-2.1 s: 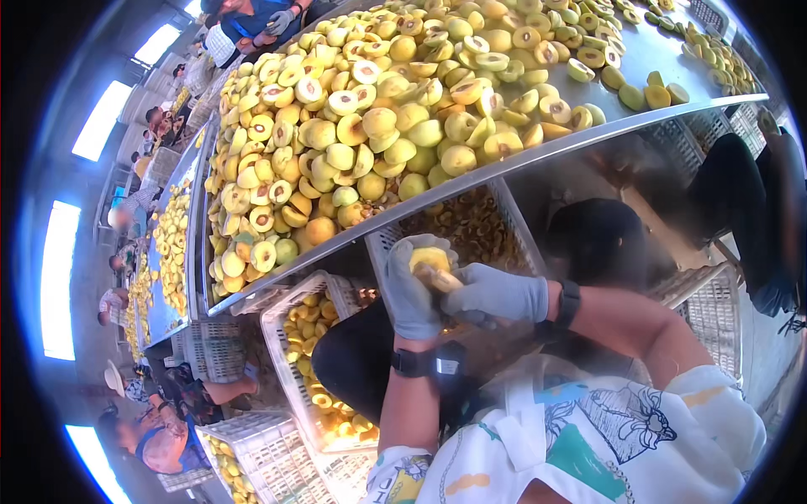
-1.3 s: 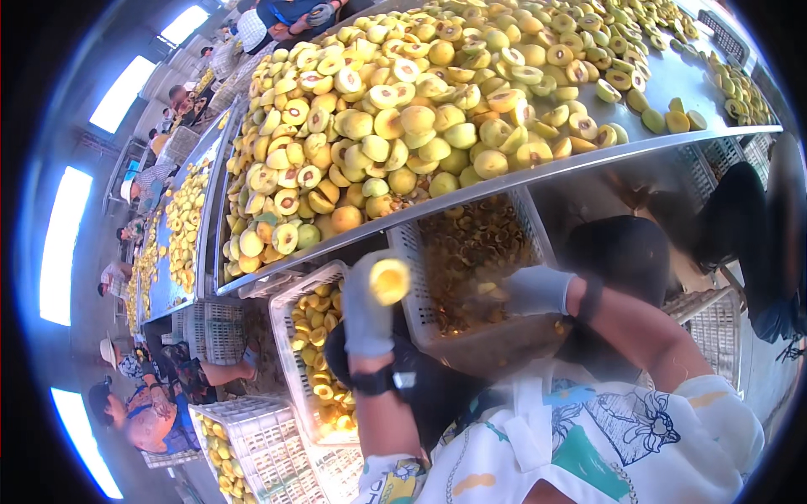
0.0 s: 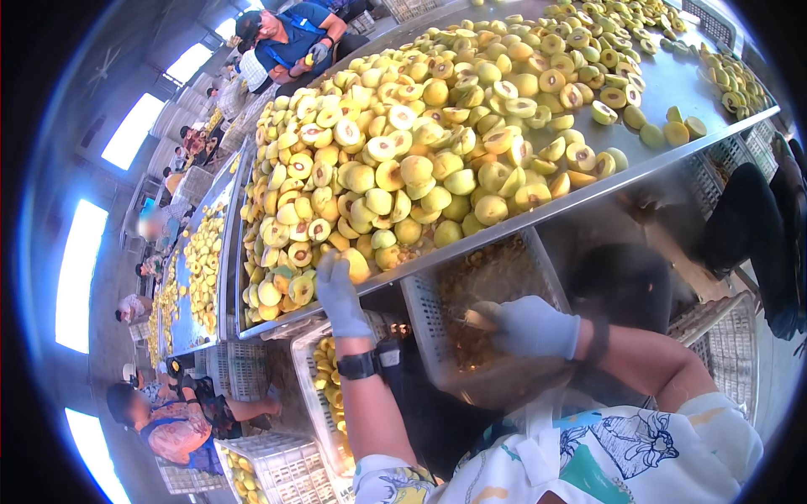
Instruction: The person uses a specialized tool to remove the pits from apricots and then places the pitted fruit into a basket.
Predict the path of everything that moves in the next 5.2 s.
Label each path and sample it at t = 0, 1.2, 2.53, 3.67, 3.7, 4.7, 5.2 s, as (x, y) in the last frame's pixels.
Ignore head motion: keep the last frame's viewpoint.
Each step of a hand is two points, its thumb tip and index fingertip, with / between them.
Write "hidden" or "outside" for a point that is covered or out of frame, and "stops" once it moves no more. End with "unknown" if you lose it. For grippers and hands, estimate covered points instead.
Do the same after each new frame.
wooden-handled pitting tool: (480, 319) (467, 298) (475, 319) hidden hidden (571, 331) (465, 286)
yellow apricot half: (330, 265) (448, 298) (458, 303) (327, 397) (329, 396) (315, 382) hidden
left hand: (341, 260)/(335, 251) (424, 285)/(445, 270) (435, 281)/(457, 284) (299, 384)/(316, 371) (302, 382)/(319, 370) (294, 372)/(305, 359) (359, 286)/(352, 281)
right hand: (494, 338)/(478, 311) (477, 322)/(486, 302) (484, 341)/(480, 335) (583, 423)/(578, 414) (586, 423)/(580, 416) (572, 354)/(572, 347) (478, 309)/(485, 295)

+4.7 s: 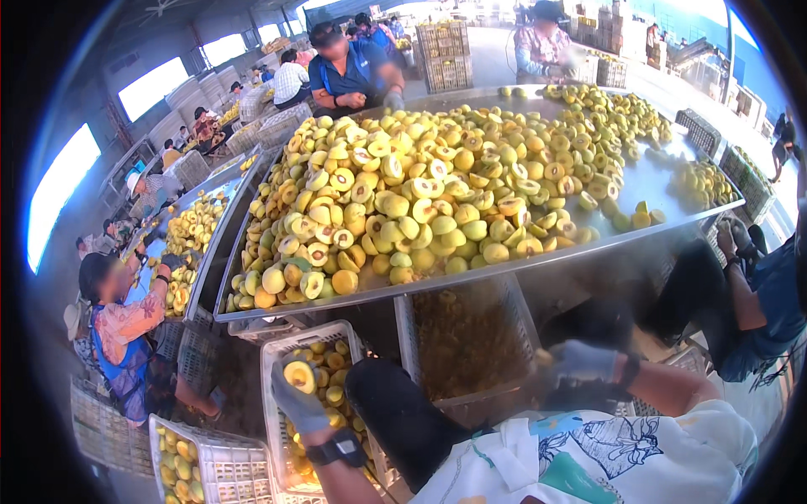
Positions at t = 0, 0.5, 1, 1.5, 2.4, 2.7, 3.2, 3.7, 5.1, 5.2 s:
wooden-handled pitting tool: (545, 358) (467, 306) (467, 310) (460, 296) (462, 302) (459, 301) (457, 310) (475, 311) (487, 312) (490, 310)
yellow apricot half: hidden hidden (381, 265) (429, 287) (431, 291) (440, 294) (447, 292) (466, 295) hidden hidden
left hand: (278, 363)/(291, 353) (371, 293)/(363, 288) (403, 273)/(376, 265) (410, 268)/(431, 264) (422, 275)/(429, 269) (423, 274)/(438, 271) (428, 275)/(441, 275) (450, 277)/(463, 284) (437, 218)/(426, 213) (429, 219)/(420, 217)
right hand: (546, 375)/(544, 373) (478, 324)/(481, 317) (477, 327)/(479, 316) (467, 315)/(474, 303) (468, 319)/(477, 307) (465, 318)/(474, 307) (461, 330)/(468, 321) (470, 325)/(470, 330) (492, 326)/(496, 316) (495, 326)/(498, 316)

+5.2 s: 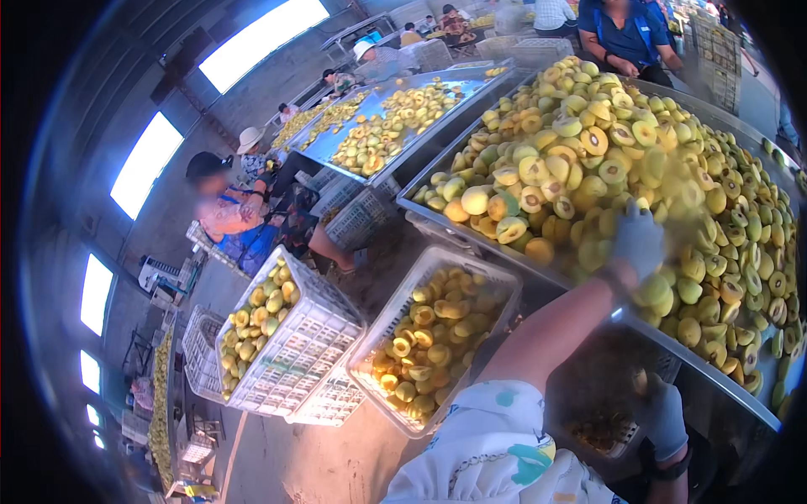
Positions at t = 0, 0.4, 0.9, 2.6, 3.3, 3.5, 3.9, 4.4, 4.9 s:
wooden-handled pitting tool: (641, 381) (633, 380) (670, 344) (617, 365) (609, 376) (597, 388) (593, 394) (625, 354) (616, 350)
yellow-green apricot half: hidden hidden (645, 306) (622, 342) (613, 346) (568, 305) hidden hidden hidden
yellow-green apricot half: hidden hidden hidden (614, 273) (614, 273) (614, 273) (614, 273) (613, 321) (622, 335)
left hand: (657, 242)/(650, 233) (641, 232)/(637, 221) (647, 305)/(647, 285) (620, 304)/(630, 327) (623, 309)/(626, 330) (579, 287)/(581, 283) (567, 267)/(566, 236) (606, 287)/(620, 295) (608, 299)/(622, 314)
right hand: (631, 398)/(642, 391) (628, 392)/(632, 384) (654, 354)/(653, 344) (604, 382)/(599, 384) (597, 397)/(595, 403) (599, 417)/(601, 414) (598, 413)/(601, 407) (616, 376)/(631, 362) (604, 374)/(617, 368)

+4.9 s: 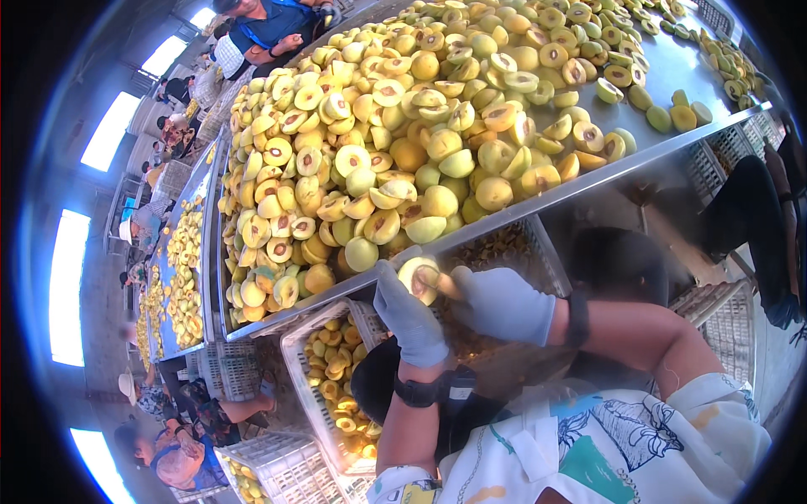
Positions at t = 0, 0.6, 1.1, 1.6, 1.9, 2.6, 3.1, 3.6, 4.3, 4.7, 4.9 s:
wooden-handled pitting tool: (443, 282) (445, 295) (446, 299) (470, 324) (503, 320) (460, 268) (482, 292) (455, 278) (448, 284) (444, 291) (444, 294)
yellow-green apricot half: (419, 280) (429, 279) (435, 282) (418, 301) hidden hidden hidden hidden hidden hidden hidden
yellow-green apricot half: (361, 253) (361, 253) (361, 253) (361, 253) (361, 253) (385, 267) (395, 280) (425, 280) stops
left hand: (379, 266)/(413, 254) (403, 264)/(420, 260) (422, 256)/(444, 265) (400, 257)/(435, 276) (326, 342)/(322, 347) (358, 258)/(381, 240) (364, 270)/(395, 255) (396, 262)/(424, 249) (397, 266)/(420, 255) (396, 274)/(416, 259) (401, 272)/(417, 257)
right hand: (455, 309)/(462, 291) (450, 320)/(449, 315) (455, 325)/(462, 327) (496, 342)/(503, 338) (529, 324)/(526, 315) (482, 296)/(477, 276) (500, 302)/(498, 287) (479, 297)/(481, 279) (465, 303)/(469, 289) (453, 315)/(460, 295) (454, 318)/(459, 300)

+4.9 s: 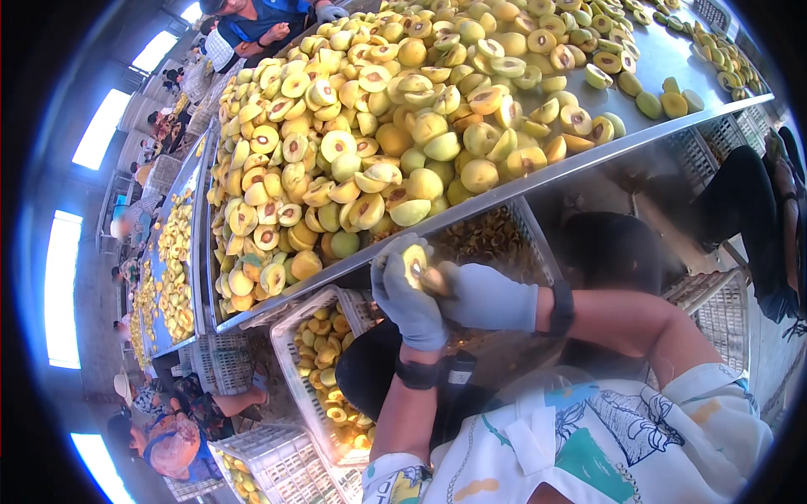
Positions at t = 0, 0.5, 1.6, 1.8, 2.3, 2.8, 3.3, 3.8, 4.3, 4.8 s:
wooden-handled pitting tool: (431, 277) (434, 284) (486, 301) (481, 283) (459, 220) (439, 253) (437, 290) (436, 271) (432, 283) (441, 284)
yellow-green apricot half: (410, 212) (410, 212) (410, 212) (410, 212) (381, 246) (405, 273) (395, 269) (406, 272) (405, 276) (417, 271)
left hand: (387, 254)/(404, 239) (396, 241)/(427, 245) (299, 327)/(290, 318) (408, 233)/(376, 230) (366, 250)/(375, 218) (416, 258)/(404, 241) (372, 254)/(395, 241) (378, 254)/(401, 240) (366, 259)/(398, 247) (391, 246)/(421, 250)
right hand: (441, 301)/(447, 283) (450, 310)/(444, 302) (513, 316)/(511, 312) (522, 333)/(518, 329) (482, 259)/(481, 247) (450, 276)/(452, 253) (453, 314)/(450, 298) (450, 293)/(460, 274) (444, 306)/(455, 288) (444, 308)/(453, 317)

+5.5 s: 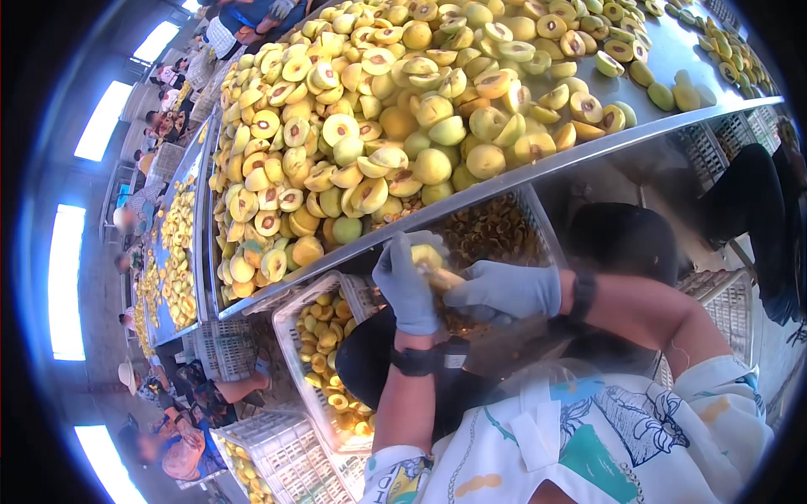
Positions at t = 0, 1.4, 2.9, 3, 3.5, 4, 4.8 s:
wooden-handled pitting tool: (444, 278) (479, 289) (437, 264) (439, 270) (440, 279) (489, 309) (453, 245)
left hand: (395, 234)/(429, 240) (309, 298)/(304, 296) (375, 239)/(410, 225) (374, 242)/(409, 230) (382, 233)/(410, 221) (301, 308)/(296, 300) (374, 220)/(394, 211)
right hand: (446, 300)/(461, 316) (498, 299)/(503, 290) (455, 290)/(468, 276) (453, 295)/(465, 283) (454, 300)/(465, 315) (515, 315)/(517, 312) (470, 269)/(473, 251)

